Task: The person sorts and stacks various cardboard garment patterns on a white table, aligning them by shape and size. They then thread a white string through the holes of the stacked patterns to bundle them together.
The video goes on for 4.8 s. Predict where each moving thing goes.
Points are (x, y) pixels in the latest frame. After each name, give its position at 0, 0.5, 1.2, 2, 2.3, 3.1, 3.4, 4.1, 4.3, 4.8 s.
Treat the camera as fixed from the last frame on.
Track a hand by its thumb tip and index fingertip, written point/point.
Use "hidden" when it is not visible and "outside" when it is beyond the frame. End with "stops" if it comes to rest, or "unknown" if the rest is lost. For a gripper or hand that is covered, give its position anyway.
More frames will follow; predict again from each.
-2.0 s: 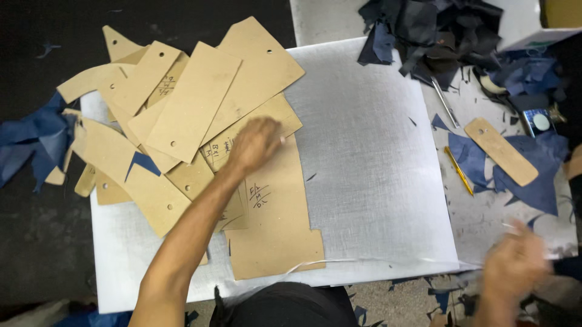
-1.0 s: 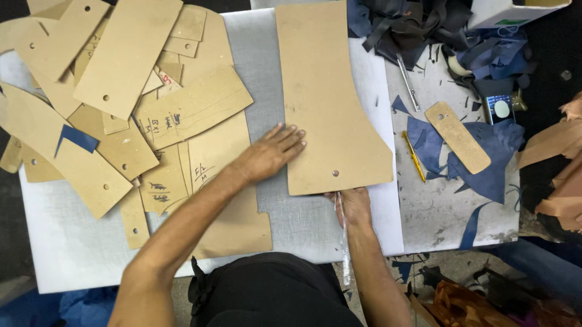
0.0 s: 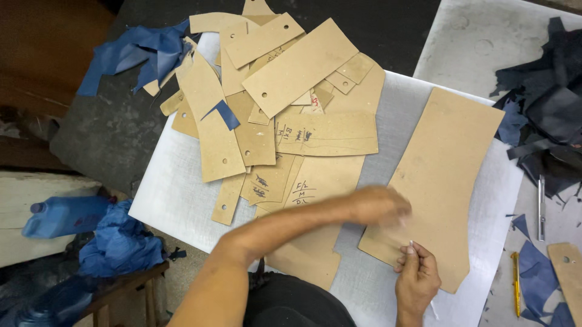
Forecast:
white string: (429, 304) (425, 300) (428, 298) (401, 297) hidden hidden hidden hidden (402, 291) (395, 243)
large flared cardboard pattern: (438, 186) (450, 243) stops
wide rectangular cardboard pattern: (300, 66) (324, 79) (443, 180) (428, 202) (427, 209) (427, 209) hidden hidden hidden hidden
long curved cardboard band pattern: (326, 134) (326, 134) (326, 134) (329, 136) (329, 134) (413, 149) (450, 171) (449, 179) (452, 169) (453, 160)
left hand: (395, 215)/(396, 206) (295, 117)/(298, 101) (395, 247)/(405, 238) (291, 143)/(299, 113) (279, 155)/(292, 117) (426, 60)/(423, 74) (444, 152)/(446, 123) (398, 255)/(397, 249) (402, 261)/(397, 254) (362, 182)/(363, 157)
right hand: (412, 253)/(412, 248) (398, 249)/(399, 243) (395, 250)/(393, 245) (418, 266)/(417, 257) (399, 255)/(397, 245) (391, 248)/(388, 239) (390, 252)/(389, 245) (397, 257)/(397, 250) (430, 281)/(445, 268) (395, 249)/(393, 242)

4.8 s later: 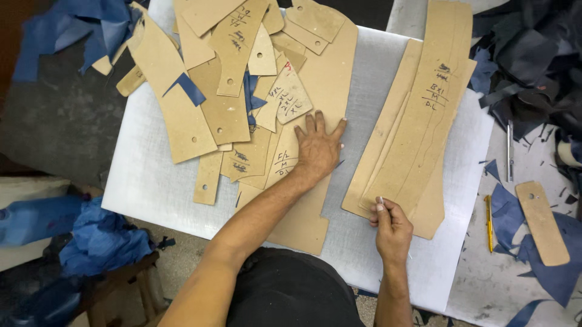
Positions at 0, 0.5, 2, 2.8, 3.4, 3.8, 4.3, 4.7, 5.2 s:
white string: (379, 202) (390, 207) hidden (371, 209) (392, 251) (395, 244) (392, 249) (392, 247) (392, 241)
long curved cardboard band pattern: (429, 114) (435, 96) stops
tapered cardboard pattern with curved notch: (236, 41) (236, 41) (395, 162) (392, 150) (404, 151) stops
small rectangular cardboard pattern: (211, 11) (211, 11) (211, 11) (210, 23) (369, 156) (363, 156) (365, 164) (357, 151) (357, 151)
arc-shaped cardboard collar pattern: (262, 53) (262, 53) (262, 53) (262, 53) (262, 53) (262, 53) outside (374, 94) (355, 84)
left hand: (342, 147)/(342, 121) (334, 137)/(331, 124) (375, 200)/(373, 194) (263, 26)/(259, 1) (340, 196)/(363, 181) (357, 196)/(355, 189) (281, 69)/(270, 52) (355, 217)/(361, 187) (361, 192)/(357, 184)
right hand: (379, 207)/(377, 201) (390, 209)/(386, 205) (390, 208)/(388, 199) (370, 212)/(371, 206) (361, 201)/(353, 200) (374, 207)/(387, 194) (360, 204)/(359, 198) (363, 201)/(361, 192) (371, 205)/(376, 191)

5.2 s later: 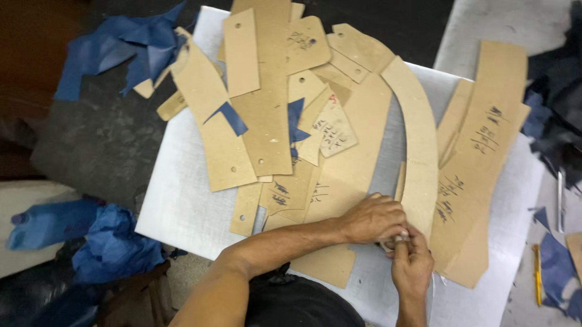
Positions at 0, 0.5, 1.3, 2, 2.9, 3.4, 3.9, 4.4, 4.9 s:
white string: (434, 286) (417, 237) (427, 236) (436, 236) (406, 235) (413, 249) (421, 264) (429, 280) (426, 245)
arc-shaped cardboard collar pattern: (420, 136) (422, 152) (434, 121) stops
small rectangular cardboard pattern: (241, 53) (247, 26) (412, 209) (421, 208) (419, 209) hidden hidden hidden hidden
pointed curved cardboard pattern marked Bx2: (211, 114) (211, 114) (211, 114) (211, 114) (326, 126) (434, 183) (435, 185) (436, 193) (427, 186)
angular blue leather scrap: (231, 118) (231, 118) (231, 118) (231, 118) (294, 166) (395, 180) stops
left hand: (400, 230)/(395, 221) (259, 49)/(252, 37) (387, 241)/(414, 224) (276, 96)/(269, 89) (297, 138)/(301, 138) (421, 251)/(430, 228) (415, 254)/(424, 242) (422, 244)/(415, 236) (320, 59)/(308, 33)
right hand: (408, 243)/(414, 229) (416, 240)/(414, 235) (400, 238)/(395, 236) (433, 237)/(426, 233) (408, 243)/(403, 234) (413, 251)/(406, 251) (418, 260)/(408, 258) (472, 255)/(468, 247) (429, 251)/(425, 243)

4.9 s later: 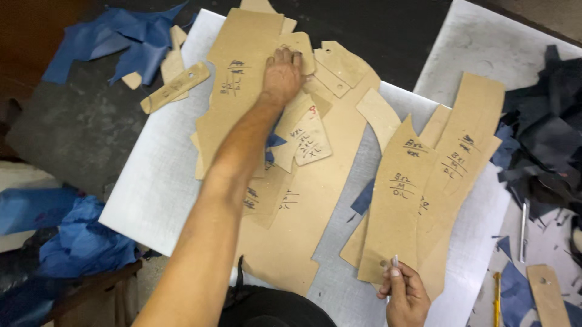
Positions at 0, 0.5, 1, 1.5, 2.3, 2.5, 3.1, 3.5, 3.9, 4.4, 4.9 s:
white string: (394, 265) (391, 286) (388, 312) (394, 251) (388, 248) (389, 249) (389, 252) (390, 269) (390, 286) (391, 308) hidden
pointed curved cardboard pattern marked Bx2: (397, 204) (402, 174) stops
rounded square cardboard pocket pattern: (296, 51) (402, 231) (387, 236) (385, 231) (378, 248) stops
small pointed cardboard flap pattern: (341, 64) (341, 64) (341, 64) (344, 62) (397, 227) (397, 231) (386, 237) (404, 235) stops
small narrow cardboard tab pattern: (331, 81) (331, 81) (331, 81) (331, 81) (331, 81) (331, 81) (334, 101) (399, 224) (401, 227) (382, 241) (386, 246)
large cardboard pattern with armhole marked Bx1: (234, 91) (234, 91) (234, 91) (234, 91) (234, 91) (234, 91) (234, 91) (234, 91) (234, 91) (234, 91) (232, 105)
left hand: (308, 73)/(297, 47) (366, 255)/(387, 246) (385, 256)/(381, 249) (356, 87)/(342, 59) (388, 242)/(399, 237) (389, 254)/(391, 246) (320, 115)/(312, 97) (378, 229)/(382, 218) (377, 237)/(379, 232) (350, 187)/(350, 174) (227, 169)/(187, 141)
right hand: (395, 271)/(392, 263) (383, 256)/(377, 253) (430, 286)/(449, 274) (396, 258)/(394, 248) (387, 250)/(380, 246) (396, 262)/(395, 250) (392, 257)/(391, 249) (380, 246)/(374, 241) (378, 247)/(373, 243) (387, 251)/(383, 244) (387, 263)/(385, 251)

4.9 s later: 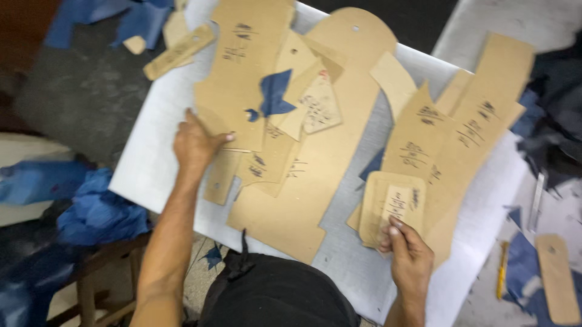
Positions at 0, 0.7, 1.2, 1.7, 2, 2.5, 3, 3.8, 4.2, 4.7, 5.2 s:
white string: hidden hidden (396, 270) (396, 270) (392, 271) (398, 230) (391, 224) (395, 252) (397, 268) (395, 273) (387, 213)
large cardboard pattern with armhole marked Bx1: (238, 68) (439, 152) (441, 155) (430, 160) (435, 163) (433, 162) (447, 146) stops
cardboard pattern with wavy line: (296, 56) (296, 56) (296, 56) (296, 56) (206, 101) (220, 101) (346, 121) (399, 174) (398, 173) (385, 182) (374, 159)
small angular cardboard pattern marked Fx2: hidden (306, 92) (306, 92) (306, 92) (306, 92) (306, 92) (306, 92) (306, 92) (306, 92) (271, 69) (423, 168)
thick rounded cardboard pad: hidden (253, 40) (253, 40) (253, 40) (229, 40) (212, 40) stops
left hand: (234, 138)/(193, 110) (368, 201)/(364, 173) (390, 219)/(389, 214) (333, 90)/(326, 58) (278, 78)/(270, 58) (258, 108)/(256, 83) (367, 155)/(381, 158) (386, 236)/(397, 204) (393, 226)/(389, 216) (285, 91)/(262, 69) (378, 153)/(388, 152)
right hand: (394, 232)/(392, 221) (385, 224)/(380, 224) (421, 241)/(424, 233) (406, 234)/(403, 228) (403, 238)/(400, 231) (394, 233)/(392, 226) (392, 230)/(388, 225) (392, 226)/(384, 227) (417, 240)/(423, 231) (401, 238)/(399, 229) (386, 221)/(382, 212)

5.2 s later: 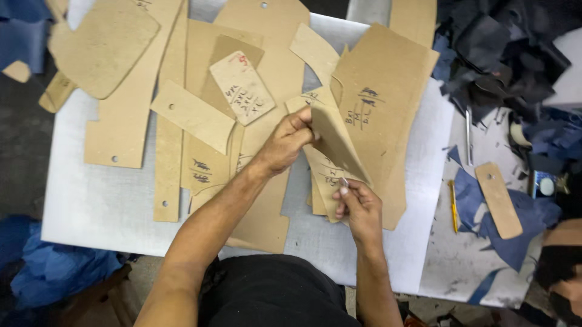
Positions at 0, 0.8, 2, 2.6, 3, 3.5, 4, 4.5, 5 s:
white string: (345, 183) hidden (318, 173) (333, 203) (344, 215) (358, 232) (349, 201) (340, 189) hidden
cardboard pattern with wavy line: (314, 136) (312, 120) stops
small angular cardboard pattern marked Fx2: (336, 141) (348, 155) (327, 157) (342, 179) (322, 160) (322, 160) (322, 160) (322, 160) hidden
short tapered cardboard pattern: (193, 116) (193, 116) (199, 118) (207, 121) (347, 173) (347, 174) (354, 172) (353, 167) (369, 186)
long narrow cardboard strip: (169, 132) (169, 132) (169, 132) (169, 132) (169, 132) (169, 132) (173, 103) (284, 93) (363, 112)
left hand: (317, 129)/(325, 126) (330, 174)/(323, 147) (186, 122)/(167, 99) (177, 120)/(177, 113) (330, 216)/(334, 199) (334, 194)/(331, 190) (229, 191)/(200, 165) (278, 187)/(287, 176) (342, 187)/(339, 162)
right hand: (345, 191)/(340, 183) (340, 187)/(335, 188) (320, 181)/(323, 174) (335, 208)/(333, 203) (337, 200)/(330, 200) (361, 201)/(359, 191) (346, 205)/(343, 196) (341, 197)/(340, 187) (348, 196)/(340, 196)

